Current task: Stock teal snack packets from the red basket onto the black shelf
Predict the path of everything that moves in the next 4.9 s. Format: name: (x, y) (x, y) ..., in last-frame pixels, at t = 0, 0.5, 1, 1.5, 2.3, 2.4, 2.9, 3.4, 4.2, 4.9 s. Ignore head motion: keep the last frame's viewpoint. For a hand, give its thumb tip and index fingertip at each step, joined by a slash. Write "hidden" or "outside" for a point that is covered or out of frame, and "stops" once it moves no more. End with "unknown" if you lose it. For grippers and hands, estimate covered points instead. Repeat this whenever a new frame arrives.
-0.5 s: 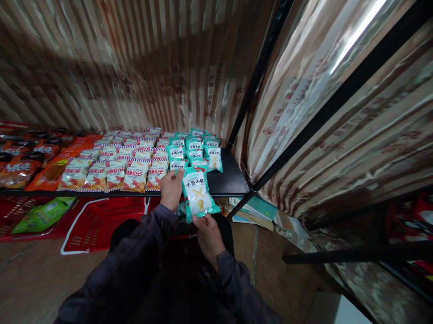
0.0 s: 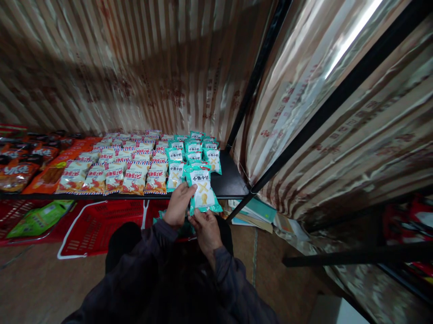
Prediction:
teal snack packet: (202, 189) (200, 192) (198, 200) (200, 200) (198, 193) (196, 191) (190, 183) (192, 185) (188, 192) (194, 189)
left hand: (200, 184)/(197, 183) (197, 190)/(194, 186) (196, 199)/(194, 191) (193, 201)/(192, 194) (191, 208)/(189, 202) (189, 206)/(188, 201) (187, 200)/(186, 193) (179, 199)/(174, 190) (180, 172)/(178, 171) (176, 175)/(175, 173)
right hand: (195, 209)/(198, 205) (194, 214)/(195, 211) (218, 183)/(213, 180) (214, 180)/(213, 181) (214, 175)/(214, 176) (214, 176)/(214, 176) (202, 200)/(204, 196) (207, 200)/(208, 195) (206, 207)/(207, 205) (208, 213)/(203, 212)

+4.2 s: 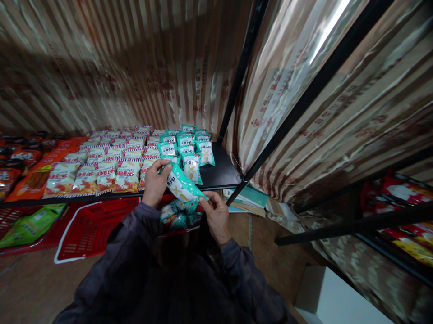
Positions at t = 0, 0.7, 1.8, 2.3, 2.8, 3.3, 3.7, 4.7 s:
teal snack packet: (182, 184) (188, 181) (179, 190) (179, 196) (180, 197) (176, 187) (174, 185) (177, 187)
left hand: (173, 166)/(171, 165) (169, 169)/(168, 166) (168, 169)/(164, 169) (172, 173)/(169, 172) (170, 172)/(168, 169) (175, 178)/(174, 175) (173, 176)/(171, 175) (177, 175)/(174, 174)
right hand: (200, 198)/(202, 196) (202, 203)/(198, 202) (190, 219)/(183, 211) (190, 179)/(187, 177) (189, 178)/(190, 179) (188, 178)/(186, 178) (186, 188)/(186, 186) (191, 191)/(194, 182)

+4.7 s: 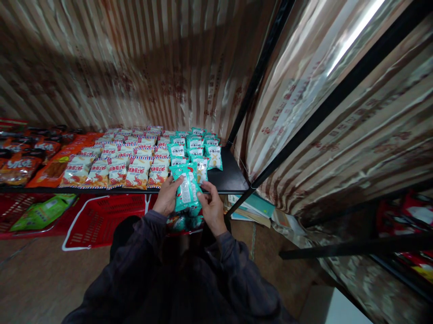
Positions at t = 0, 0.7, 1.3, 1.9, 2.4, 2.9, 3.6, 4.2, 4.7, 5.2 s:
teal snack packet: (186, 188) (186, 183) (188, 186) (189, 191) (186, 193) (189, 193) (191, 197) (192, 197) (197, 195) (204, 193)
left hand: (188, 176)/(184, 175) (180, 176)/(179, 172) (181, 169)/(179, 171) (181, 170)/(177, 172) (182, 173)/(179, 174) unknown
right hand: (199, 193)/(202, 184) (202, 196)/(204, 194) (205, 197)/(204, 197) (209, 199)/(203, 190) (203, 209)/(191, 196) (200, 210)/(197, 195) (190, 221)/(197, 195) (192, 217)/(200, 194) (208, 210)/(208, 198) (213, 206)/(213, 196)

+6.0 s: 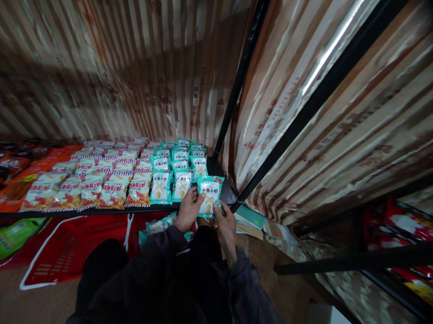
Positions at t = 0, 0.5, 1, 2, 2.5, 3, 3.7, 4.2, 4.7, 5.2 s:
teal snack packet: (209, 197) (208, 182) (205, 179) (203, 178) (203, 178) (202, 179) (204, 180) stops
left hand: (206, 195)/(200, 189) (207, 196)/(202, 182) (206, 193)/(201, 180) (207, 195)/(200, 182) (208, 193)/(200, 182) (207, 195)/(200, 183) (207, 200)/(201, 186) (192, 211)/(196, 201) (189, 202)/(191, 191) (190, 200)/(189, 188)
right hand: (215, 204)/(215, 199) (214, 186)/(215, 183) (212, 184)/(213, 181) (208, 185)/(209, 181) (208, 182)/(212, 173) stops

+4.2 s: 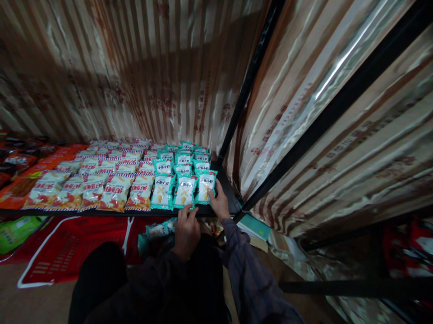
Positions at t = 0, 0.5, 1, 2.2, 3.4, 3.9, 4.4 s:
left hand: (193, 219)/(198, 208) (190, 209)/(193, 197) (191, 207)/(191, 194) (190, 214)/(194, 203) unknown

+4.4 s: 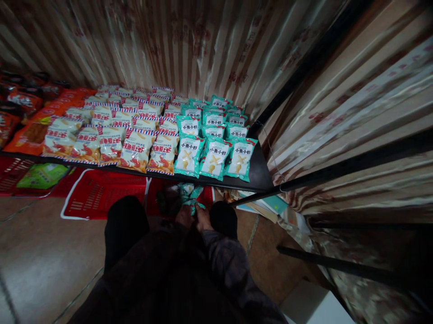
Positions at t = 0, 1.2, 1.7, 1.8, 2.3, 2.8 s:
teal snack packet: (192, 202) (192, 209) (193, 208) (193, 208) (196, 215) (196, 213)
right hand: (196, 203)/(198, 206) (197, 214)/(200, 210) (195, 220)/(199, 215) (195, 220)/(199, 214) (205, 208)/(203, 207) (208, 204)/(207, 204)

